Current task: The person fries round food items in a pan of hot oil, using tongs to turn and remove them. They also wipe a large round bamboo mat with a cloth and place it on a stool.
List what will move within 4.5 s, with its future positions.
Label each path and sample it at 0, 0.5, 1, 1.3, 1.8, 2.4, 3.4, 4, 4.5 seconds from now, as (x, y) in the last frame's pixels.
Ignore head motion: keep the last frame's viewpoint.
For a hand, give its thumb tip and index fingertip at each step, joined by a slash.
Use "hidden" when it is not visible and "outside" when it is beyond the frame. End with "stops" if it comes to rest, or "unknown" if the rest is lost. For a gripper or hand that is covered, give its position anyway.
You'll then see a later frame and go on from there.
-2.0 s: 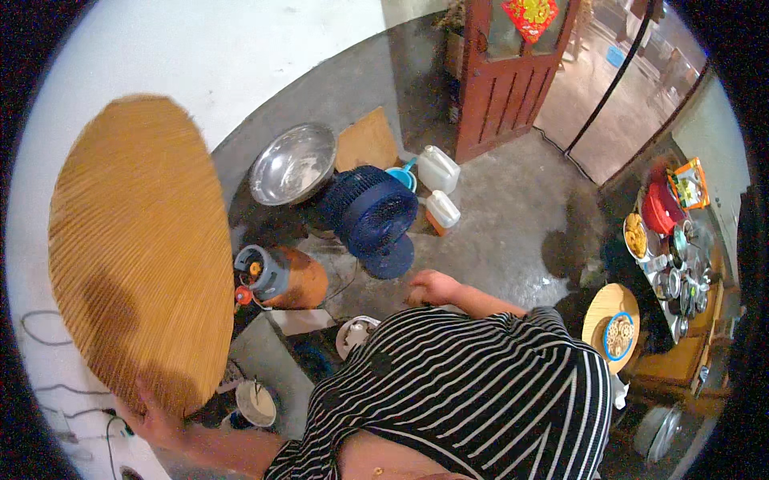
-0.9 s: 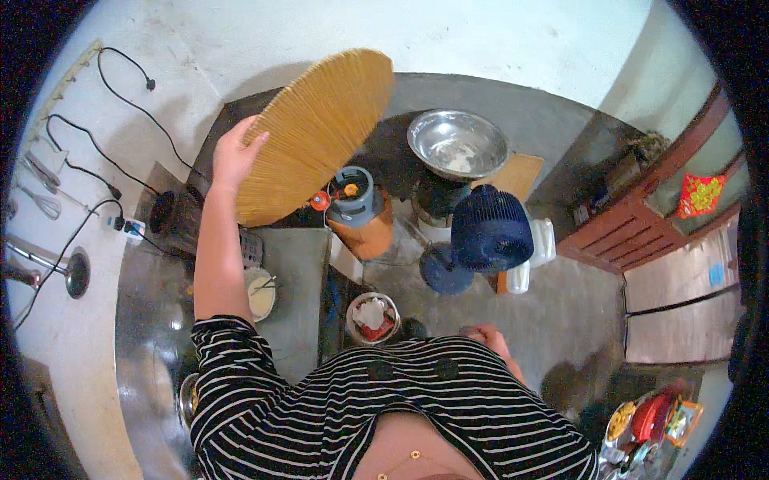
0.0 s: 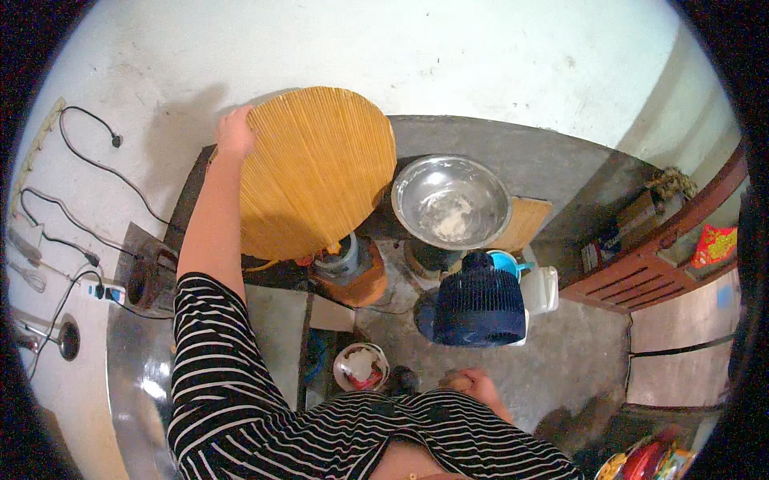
round bamboo mat: (312, 172) (311, 170) (315, 165) (315, 155) (324, 154) (323, 155) (308, 171) (304, 180) (304, 180)
pinkish-brown cloth: (454, 382) (443, 384) (284, 267) (283, 155) (314, 142) (311, 156) (267, 194) (214, 318) (222, 380)
left hand: (247, 128)/(251, 110) (246, 125)/(250, 104) (246, 130)/(245, 113) (256, 111)/(256, 96) (274, 100)/(273, 89) (265, 125)/(261, 102) (231, 225)/(217, 209) (187, 342)/(169, 323) (236, 454)/(216, 433)
right hand: (456, 389)/(459, 375) (452, 387)/(454, 373) (359, 274)/(355, 261) (343, 209)/(341, 201) (365, 192)/(365, 182) (373, 193)/(374, 180) (348, 197)/(350, 186) (291, 291)/(291, 275) (324, 353)/(324, 341)

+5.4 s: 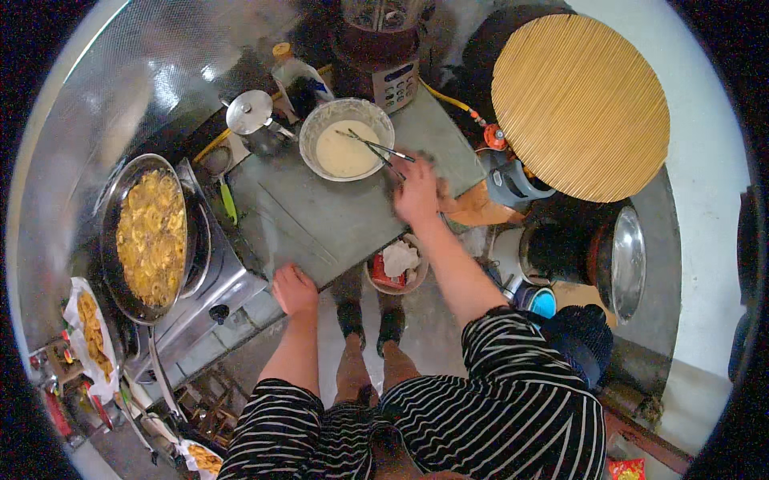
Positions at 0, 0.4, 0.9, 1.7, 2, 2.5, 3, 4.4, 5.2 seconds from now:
pinkish-brown cloth: (423, 190) (371, 222) (379, 191) (331, 232) (415, 181) (339, 232) (344, 213) stops
metal tongs: (297, 228) (297, 228) (297, 228) (297, 228) (297, 228) (297, 228) (297, 228) (199, 235) (197, 245)
left hand: (297, 273)/(292, 267) (296, 277)/(288, 270) (300, 278)/(292, 270) (305, 272)/(297, 269) (309, 270)/(301, 265) (312, 310)/(301, 296) (198, 416)/(170, 412) (191, 401)/(179, 394) (192, 407)/(177, 403)
right hand: (399, 187)/(401, 168) (382, 246)/(365, 236) (397, 216)/(389, 197) (358, 243)/(343, 233) (418, 196)/(414, 177) (334, 267)/(328, 242) (321, 257)/(324, 229) (210, 247)/(205, 225) (207, 250)/(195, 226)

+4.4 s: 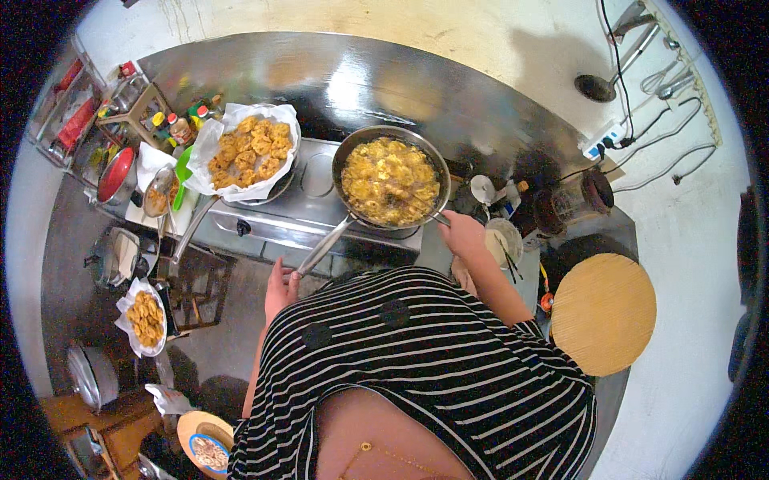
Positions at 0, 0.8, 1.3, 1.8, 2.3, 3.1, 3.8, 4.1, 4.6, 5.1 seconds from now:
metal tongs: (430, 214) (436, 218) (424, 214) (419, 192) (403, 186) (413, 207) (397, 185) (405, 189) (444, 222) (447, 223)
left hand: (295, 275)/(279, 261) (301, 279)/(281, 264) (299, 279)/(280, 264) (298, 280)/(281, 265) (295, 276)/(278, 261) (290, 265)/(278, 247) (307, 271)/(292, 255) stops
right hand: (442, 227)/(446, 215) (452, 230)/(454, 214) (435, 225)/(438, 214) (441, 213)/(445, 199) (432, 213)/(433, 202) (425, 224)/(433, 214) (426, 210)/(424, 199) (434, 217)/(432, 205) (471, 232)/(463, 216) (459, 236)/(462, 226)

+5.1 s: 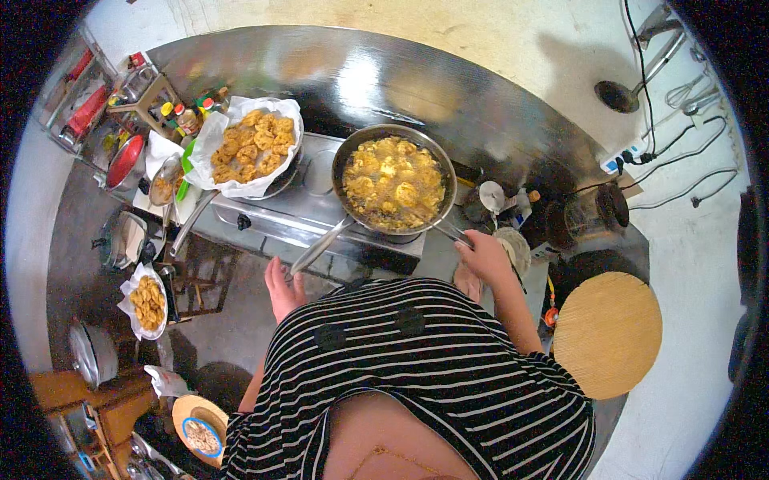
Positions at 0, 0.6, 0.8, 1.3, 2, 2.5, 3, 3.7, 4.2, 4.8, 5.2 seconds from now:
metal tongs: (448, 232) (465, 222) (455, 210) (459, 218) (461, 222) (454, 217) (448, 224) (461, 203) (446, 208) (448, 197) (451, 197)
left hand: (298, 275)/(276, 257) (304, 262)/(288, 242) (304, 260)/(288, 240) (304, 262)/(289, 242) stops
right hand: (460, 246)/(464, 235) (483, 243)/(489, 234) (471, 231)/(477, 226) (475, 245)/(486, 247) (472, 247)/(479, 252) (465, 243)/(472, 247) (460, 241)/(471, 245) (475, 233)/(485, 239) (456, 226)/(467, 217) (456, 218)/(463, 218) (458, 216)/(465, 221)

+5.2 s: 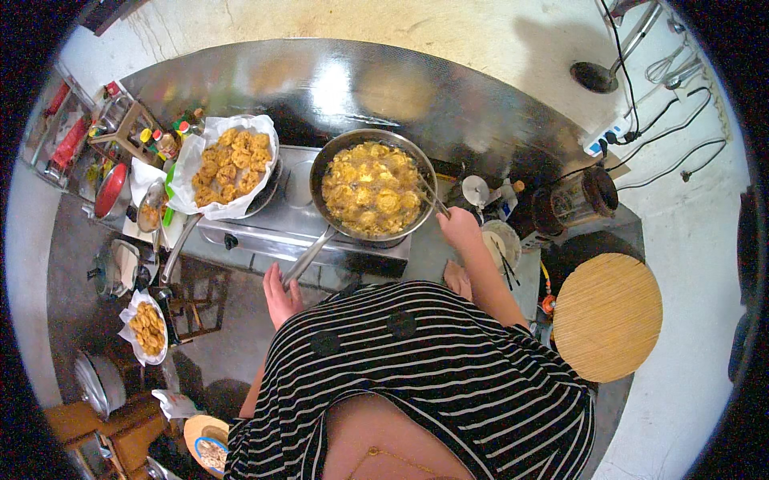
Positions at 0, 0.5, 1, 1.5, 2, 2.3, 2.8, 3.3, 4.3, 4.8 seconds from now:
metal tongs: (431, 197) (423, 177) (422, 171) (414, 187) (413, 165) (417, 172) (428, 193) (421, 168) (424, 224) (430, 196)
right hand: (440, 215)/(449, 219) (436, 195)/(444, 200) (436, 196)/(442, 201) (424, 197)/(434, 192) (430, 184)/(439, 180) (430, 189)/(438, 184) (445, 205)/(452, 194) (442, 196)/(451, 188) (433, 240)/(443, 237) (447, 209)/(457, 213)

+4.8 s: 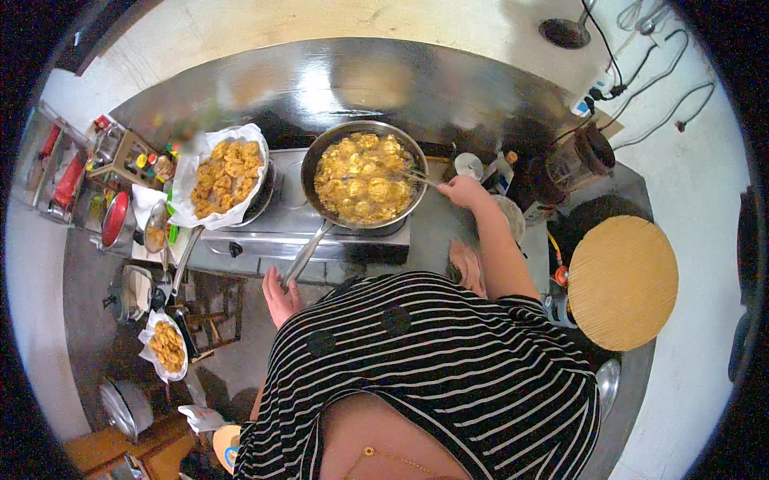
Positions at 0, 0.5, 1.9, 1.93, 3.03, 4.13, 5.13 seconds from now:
metal tongs: (419, 179) (417, 174) (370, 198) (369, 198) (369, 175) (373, 173) (415, 196)
left hand: (290, 283)/(271, 269) (284, 294)/(264, 281) (283, 291)/(262, 278) (284, 292)/(262, 279) (285, 297)/(263, 282) (287, 293)/(265, 279) (279, 288)/(260, 274)
right hand: (438, 189)/(450, 192) (439, 191)/(445, 186) (389, 210)/(397, 203) (391, 209)/(400, 203) (390, 191)/(400, 197) (386, 186)/(396, 184) (424, 211)/(434, 205)

